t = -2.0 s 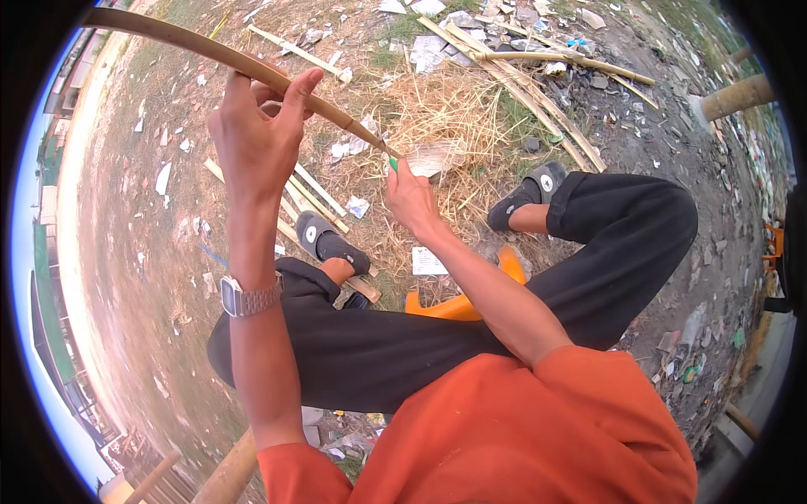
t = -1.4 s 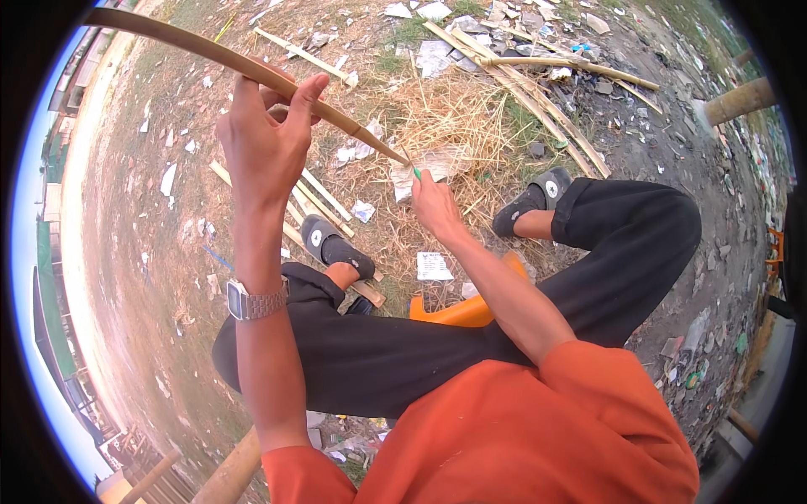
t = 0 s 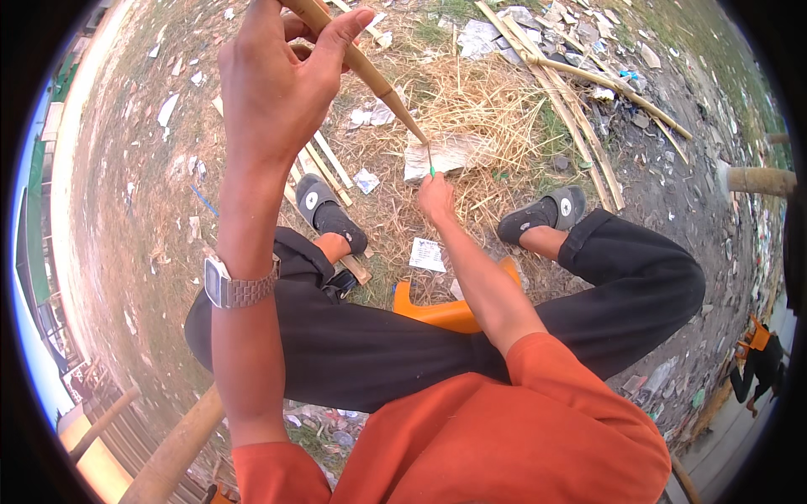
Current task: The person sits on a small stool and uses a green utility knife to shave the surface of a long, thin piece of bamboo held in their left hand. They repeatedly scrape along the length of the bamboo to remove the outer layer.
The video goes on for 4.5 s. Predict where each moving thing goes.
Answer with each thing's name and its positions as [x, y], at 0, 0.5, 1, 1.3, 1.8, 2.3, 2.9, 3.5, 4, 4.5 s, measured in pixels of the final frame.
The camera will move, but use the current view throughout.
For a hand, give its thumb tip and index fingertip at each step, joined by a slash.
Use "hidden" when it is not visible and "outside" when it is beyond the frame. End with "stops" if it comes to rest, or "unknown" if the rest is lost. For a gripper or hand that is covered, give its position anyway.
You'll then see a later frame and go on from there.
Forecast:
green utility knife: [431, 166] [430, 151] [312, 167] [263, 204] [310, 138] [579, 132] [581, 138] [599, 60] [409, 119] [505, 139]
thin bamboo strip: [347, 53] [308, 58] [207, 112] [201, 147] [217, 187] stops
wide split bamboo strip: [554, 94] [554, 94] [554, 94] [554, 94] [554, 94] [554, 94] [567, 93] outside [238, 38] [245, 98]
left hand: [372, 16]/[328, 10] [305, 7]/[273, 14] [72, 103]/[52, 154] [91, 75]/[63, 119] [150, 51]/[123, 58] [338, 155]/[322, 105] [373, 138]/[356, 94] [323, 12]/outside unknown
right hand: [430, 171]/[434, 177] [414, 162]/[432, 154] [311, 178]/[321, 169] [269, 222]/[280, 219] [304, 144]/[309, 144] [575, 144]/[578, 140] [586, 151]/[590, 144] [572, 47]/[574, 66] [384, 122]/[400, 121] [486, 158]/[491, 149]

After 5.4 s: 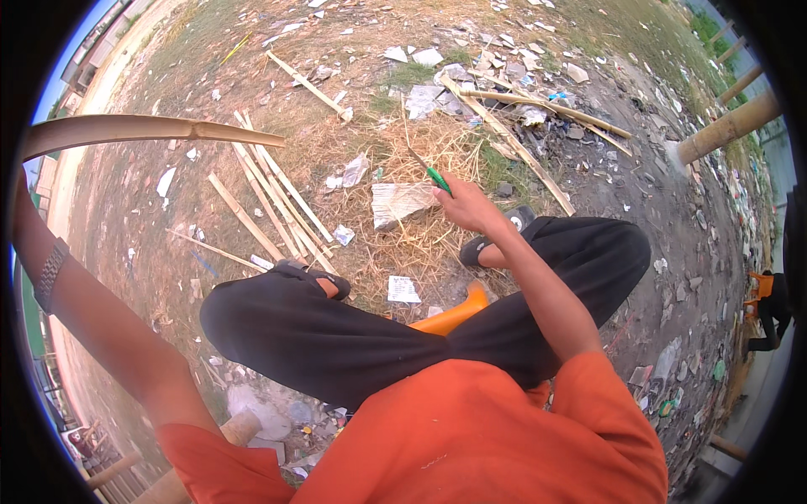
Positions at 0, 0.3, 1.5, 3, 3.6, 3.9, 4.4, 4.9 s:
green utility knife: [436, 179] [420, 182] [377, 202] [393, 208] [391, 204] [408, 209] [414, 206] [391, 187]
wide split bamboo strip: [221, 134] [211, 130] [269, 190] [269, 195] [266, 195] [273, 193] [282, 189] [267, 185]
right hand: [437, 191]/[443, 189] [421, 189]/[429, 193] [378, 214]/[387, 216] [394, 219]/[403, 218] [398, 214]/[406, 216] [411, 218]/[417, 220] [416, 214]/[422, 215] [396, 190]/[396, 209]

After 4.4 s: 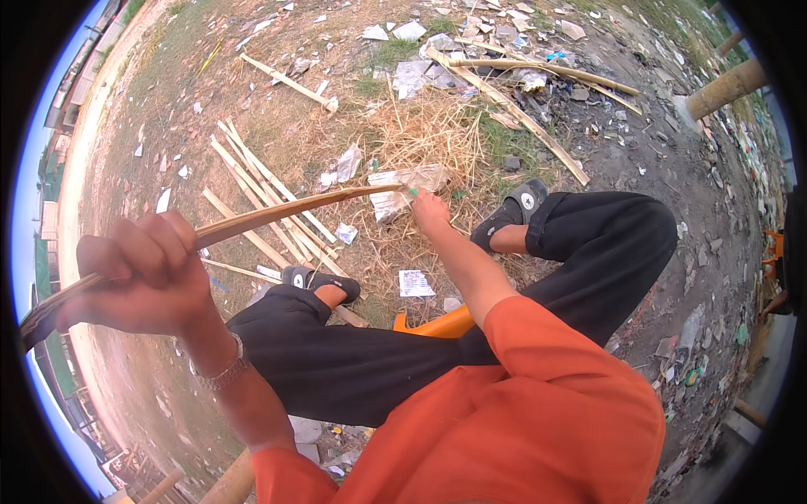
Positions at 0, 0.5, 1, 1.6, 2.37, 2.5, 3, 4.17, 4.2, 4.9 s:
green utility knife: [412, 192] [380, 182] [372, 209] [385, 203] [380, 197] [374, 196] [381, 197] [411, 193] [413, 194] [356, 189]
wide split bamboo strip: [252, 219] [230, 227] [238, 244] [233, 227] [229, 219] [227, 222] [224, 219] [190, 234] [192, 241] [198, 210]
left hand: [65, 329]/[121, 278] [61, 317]/[112, 260] [75, 358]/[126, 302] [63, 324]/[115, 281] [61, 312]/[110, 270] [62, 314]/[111, 271] [59, 304]/[110, 262] [70, 298]/[121, 246] [72, 302]/[122, 249] [50, 260]/[110, 215]
right hand: [416, 200]/[423, 200] [385, 185]/[390, 204] [378, 211]/[384, 232] [387, 202]/[393, 226] [380, 195]/[386, 217] [379, 193]/[386, 216] [384, 195]/[388, 218] [410, 194]/[424, 205] [411, 196]/[426, 206] [359, 187]/[371, 223]

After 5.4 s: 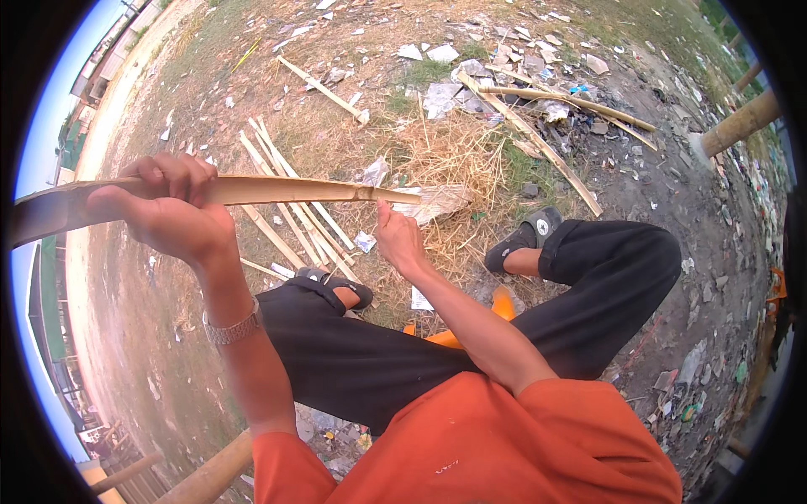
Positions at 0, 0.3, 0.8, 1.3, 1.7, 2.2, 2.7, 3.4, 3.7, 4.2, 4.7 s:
green utility knife: [380, 202] [373, 194] [396, 198] [388, 205] [375, 201] [397, 200] [395, 202] [405, 205] [411, 204] [415, 196] [425, 193]
wide split bamboo strip: [252, 190] [248, 184] [251, 190] [263, 190] [256, 193] [264, 180] [277, 180] [277, 182] [267, 195] [235, 204] [251, 176]
left hand: [86, 210]/[157, 182] [86, 206]/[154, 181] [86, 208]/[157, 177] [91, 197]/[154, 177] [90, 203]/[149, 185] [89, 186]/[158, 170] [86, 187]/[160, 163] [85, 185]/[159, 158] [85, 214]/[159, 189] [90, 213]/[154, 202] [90, 184]/[157, 169]
right hand: [383, 200]/[388, 223] [377, 197]/[384, 220] [398, 199]/[399, 224] [390, 203]/[396, 224] [385, 200]/[389, 221] [402, 199]/[401, 221] [399, 204]/[400, 225] [409, 207]/[416, 224] [415, 203]/[423, 218] [415, 197]/[423, 213] [430, 194]/[426, 212]

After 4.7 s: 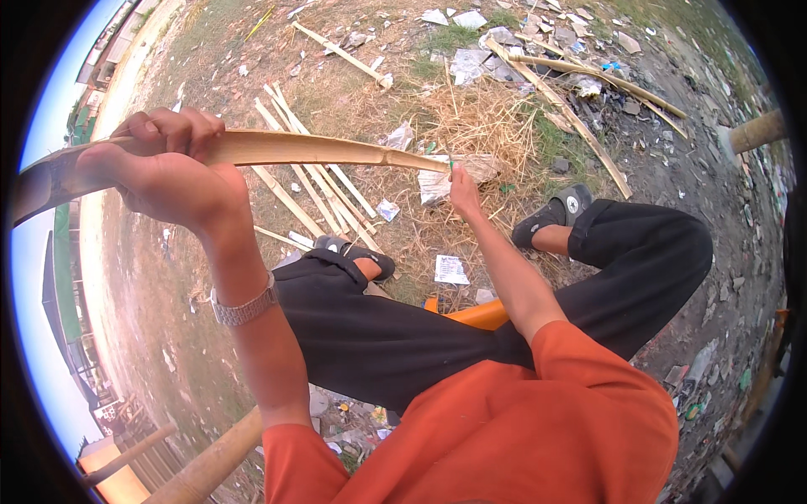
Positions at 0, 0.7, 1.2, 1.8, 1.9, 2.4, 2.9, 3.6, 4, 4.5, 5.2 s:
green utility knife: [451, 165] [452, 169] [451, 176] [417, 161] [416, 161] [425, 171] [429, 177] [431, 175] [443, 180] stops
wide split bamboo strip: [265, 147] [301, 144] [292, 140] [286, 142] [289, 148] [290, 156] [298, 156] [296, 156] [291, 164] [297, 157] [296, 156]
left hand: [76, 174]/[153, 147] [61, 179]/[150, 144] [72, 166]/[147, 158] [72, 191]/[147, 168] [72, 199]/[144, 175] [75, 220]/[150, 188] [72, 222]/[154, 180] [73, 213]/[154, 178] [78, 228]/[156, 191] [72, 212]/[150, 178] [79, 209]/[159, 173]
right hand: [457, 166]/[452, 184] [453, 167]/[462, 181] [455, 180]/[460, 194] [422, 162]/[421, 189] [422, 163]/[423, 190] [429, 173]/[428, 201] [432, 180]/[429, 206] [433, 178]/[432, 200] [446, 182]/[445, 205] stops

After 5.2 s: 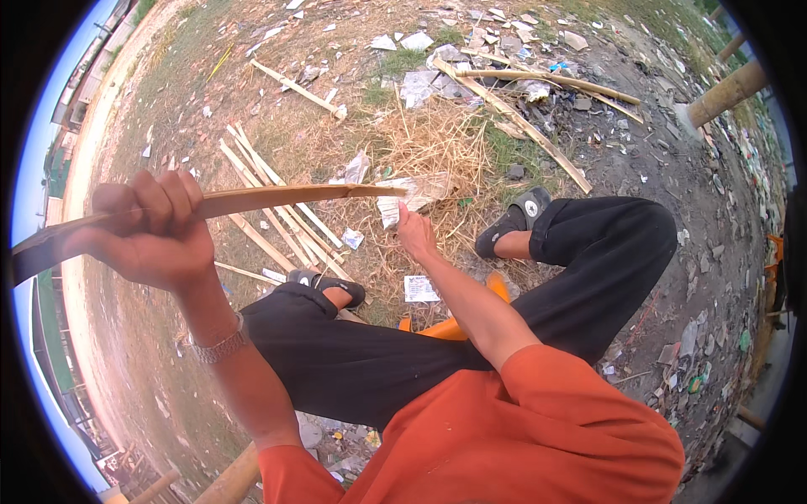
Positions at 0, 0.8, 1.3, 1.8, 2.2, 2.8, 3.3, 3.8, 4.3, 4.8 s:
green utility knife: [400, 200] [423, 210] [382, 202] [383, 201] [384, 202] [392, 217] [365, 193] [366, 193] [395, 204] [386, 196]
wide split bamboo strip: [246, 199] [236, 194] [227, 205] [224, 228] [228, 229] [228, 210] [241, 206] [245, 210] [250, 211] [247, 201]
left hand: [69, 254]/[134, 221] [68, 237]/[127, 206] [65, 255]/[125, 226] [75, 281]/[137, 248] [77, 282]/[136, 249] [71, 262]/[136, 222] [71, 273]/[135, 225] [70, 264]/[135, 221] [71, 268]/[138, 223] [67, 259]/[137, 213]
right hand: [402, 199]/[404, 222] [422, 212]/[428, 227] [388, 197]/[393, 236] [385, 201]/[389, 238] [388, 203]/[391, 233] [395, 215]/[394, 240] [369, 197]/[372, 223] [371, 198]/[378, 222] [396, 204]/[399, 231] [390, 199]/[394, 222]

